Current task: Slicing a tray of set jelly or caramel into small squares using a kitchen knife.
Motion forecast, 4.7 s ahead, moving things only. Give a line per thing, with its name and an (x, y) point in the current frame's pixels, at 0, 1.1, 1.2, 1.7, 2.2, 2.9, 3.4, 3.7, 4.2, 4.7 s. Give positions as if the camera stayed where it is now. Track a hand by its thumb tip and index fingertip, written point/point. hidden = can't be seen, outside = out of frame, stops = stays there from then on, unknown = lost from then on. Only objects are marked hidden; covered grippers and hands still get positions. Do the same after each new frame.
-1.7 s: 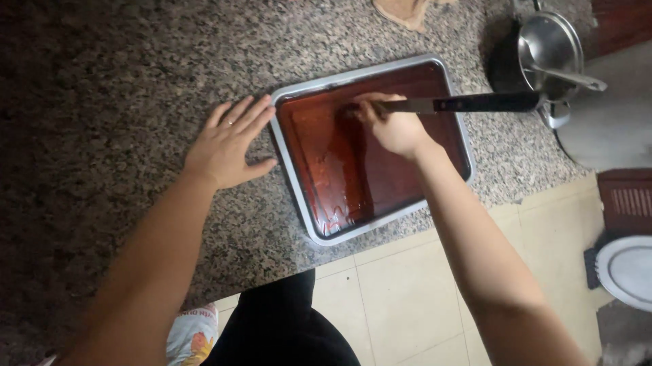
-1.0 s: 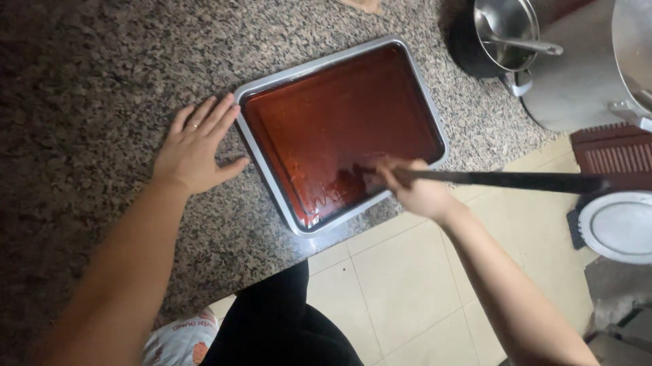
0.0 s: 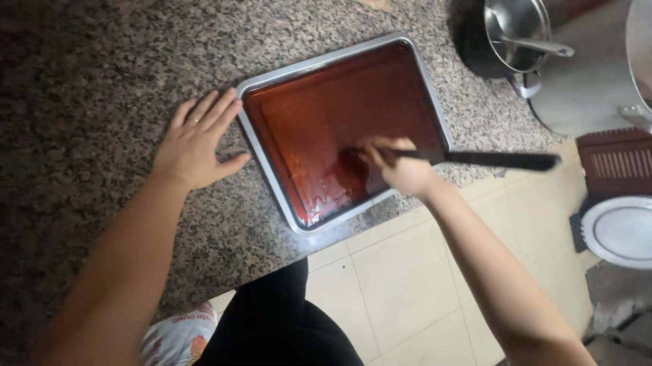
long knife with black handle: (453, 158) (414, 76) (420, 87) (470, 209) (504, 278) (509, 281) (433, 157) (397, 85) (404, 100) (435, 223)
metal tray of red-brown jelly: (342, 132) (342, 132) (342, 132) (342, 132) (342, 132) (319, 120) (320, 129) stops
left hand: (246, 157)/(237, 99) (244, 161)/(235, 103) (245, 160)/(235, 102) (250, 153)/(242, 94) (245, 136)/(226, 117) (208, 127)/(195, 95) (227, 153)/(212, 106) (229, 155)/(212, 109) stops
right hand: (368, 149)/(362, 146) (341, 80)/(333, 81) (348, 93)/(341, 91) (394, 192)/(387, 186) (434, 219)/(423, 206) (434, 217)/(424, 204) (357, 115)/(349, 104) (328, 63)/(321, 58) (334, 91)/(325, 89) (359, 194)/(351, 189)

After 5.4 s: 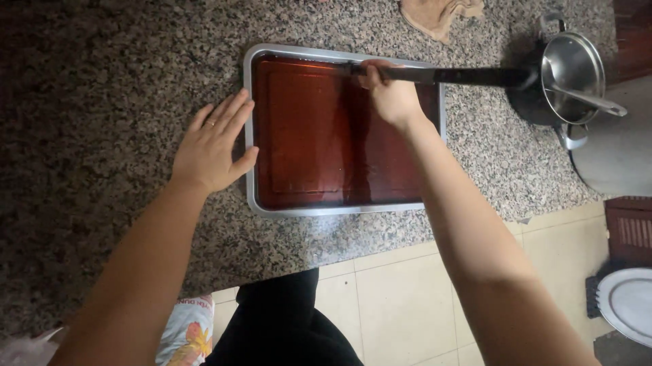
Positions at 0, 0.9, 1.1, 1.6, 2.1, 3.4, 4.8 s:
long knife with black handle: (436, 75) (506, 158) (482, 89) (464, 110) (492, 188) (513, 173) (504, 124)
left hand: (254, 147)/(248, 100) (260, 141)/(256, 92) (261, 143)/(256, 95) (259, 137)/(254, 89) stops
right hand: (371, 67)/(364, 65) (409, 122)/(401, 118) (396, 67)/(387, 65) (388, 107)/(377, 107) (396, 170)/(387, 171) (415, 143)/(406, 135) (413, 93)/(404, 89)

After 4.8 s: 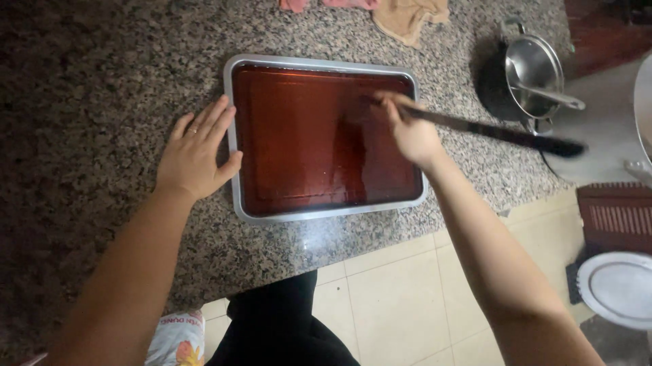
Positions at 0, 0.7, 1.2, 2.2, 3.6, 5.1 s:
long knife with black handle: (472, 127) (465, 165) (503, 151) (468, 206) (464, 187) (504, 143)
right hand: (386, 103)/(377, 99) (386, 160)/(378, 156) (404, 123)/(395, 119) (390, 193)/(385, 191) (389, 187)/(384, 184) (409, 122)/(401, 124)

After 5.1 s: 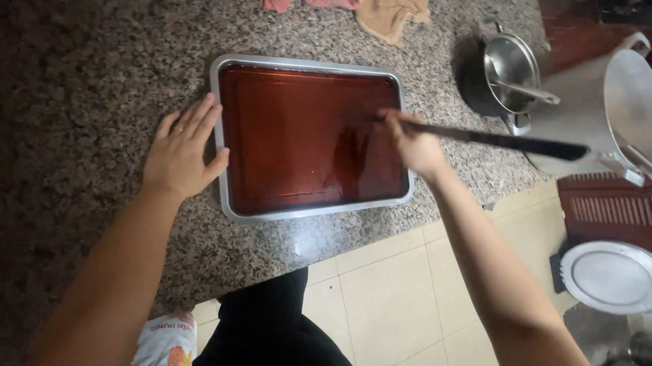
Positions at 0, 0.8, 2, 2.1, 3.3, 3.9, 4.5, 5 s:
long knife with black handle: (479, 137) (458, 141) (462, 145) (467, 182) (471, 171) (457, 138) (471, 208) (469, 177)
right hand: (389, 119)/(381, 121) (384, 137)/(378, 134) (391, 136)/(383, 134) (393, 171)/(385, 160) (397, 159)/(390, 147) (383, 115)/(375, 110) (392, 193)/(383, 187) (394, 161)/(387, 157)

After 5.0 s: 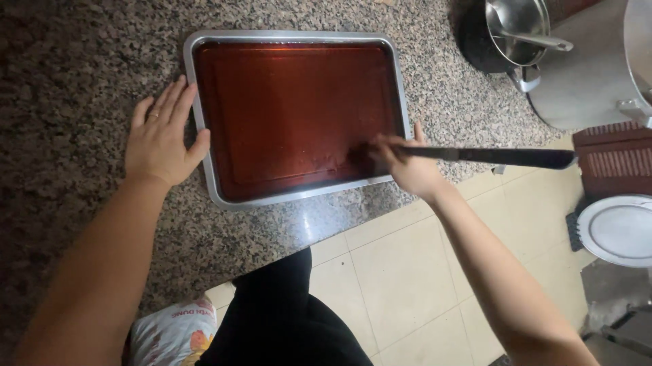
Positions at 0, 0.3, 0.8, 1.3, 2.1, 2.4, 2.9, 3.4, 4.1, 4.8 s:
long knife with black handle: (465, 155) (493, 150) (469, 135) (463, 66) (472, 174) (488, 111) (462, 79) (478, 174) (463, 70) (492, 145)
left hand: (204, 130)/(190, 85) (203, 133)/(192, 89) (203, 134)/(191, 90) (204, 141)/(193, 98) (196, 133)/(186, 89) (199, 137)/(189, 97) (202, 138)/(192, 97) (201, 132)/(191, 89) (204, 135)/(193, 95) (201, 129)/(188, 86)
right hand: (385, 143)/(377, 139) (398, 131)/(383, 131) (391, 148)/(381, 142) (379, 62)/(372, 61) (395, 173)/(387, 169) (403, 87)/(391, 84) (385, 75)/(378, 76) (402, 174)/(394, 169) (390, 66)/(383, 65) (405, 145)/(393, 143)

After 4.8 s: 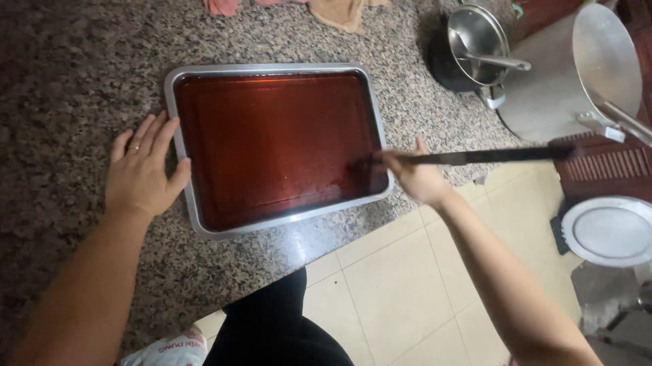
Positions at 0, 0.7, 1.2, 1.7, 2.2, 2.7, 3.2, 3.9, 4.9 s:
long knife with black handle: (469, 158) (445, 96) (467, 204) (451, 97) (445, 165) (479, 163) (447, 90) (463, 218) (476, 154)
left hand: (186, 159)/(172, 119) (181, 162)/(170, 125) (171, 149)/(162, 111) (175, 162)/(165, 122) (172, 156)/(163, 116) (173, 153)/(165, 116) (180, 161)/(172, 124) (176, 146)/(170, 108) (178, 153)/(172, 116)
right hand: (386, 162)/(375, 160) (375, 99)/(368, 101) (387, 189)/(377, 184) (378, 88)/(370, 85) (379, 149)/(369, 146) (392, 149)/(374, 154) (377, 88)/(370, 90) (394, 199)/(386, 194) (401, 123)/(389, 120)

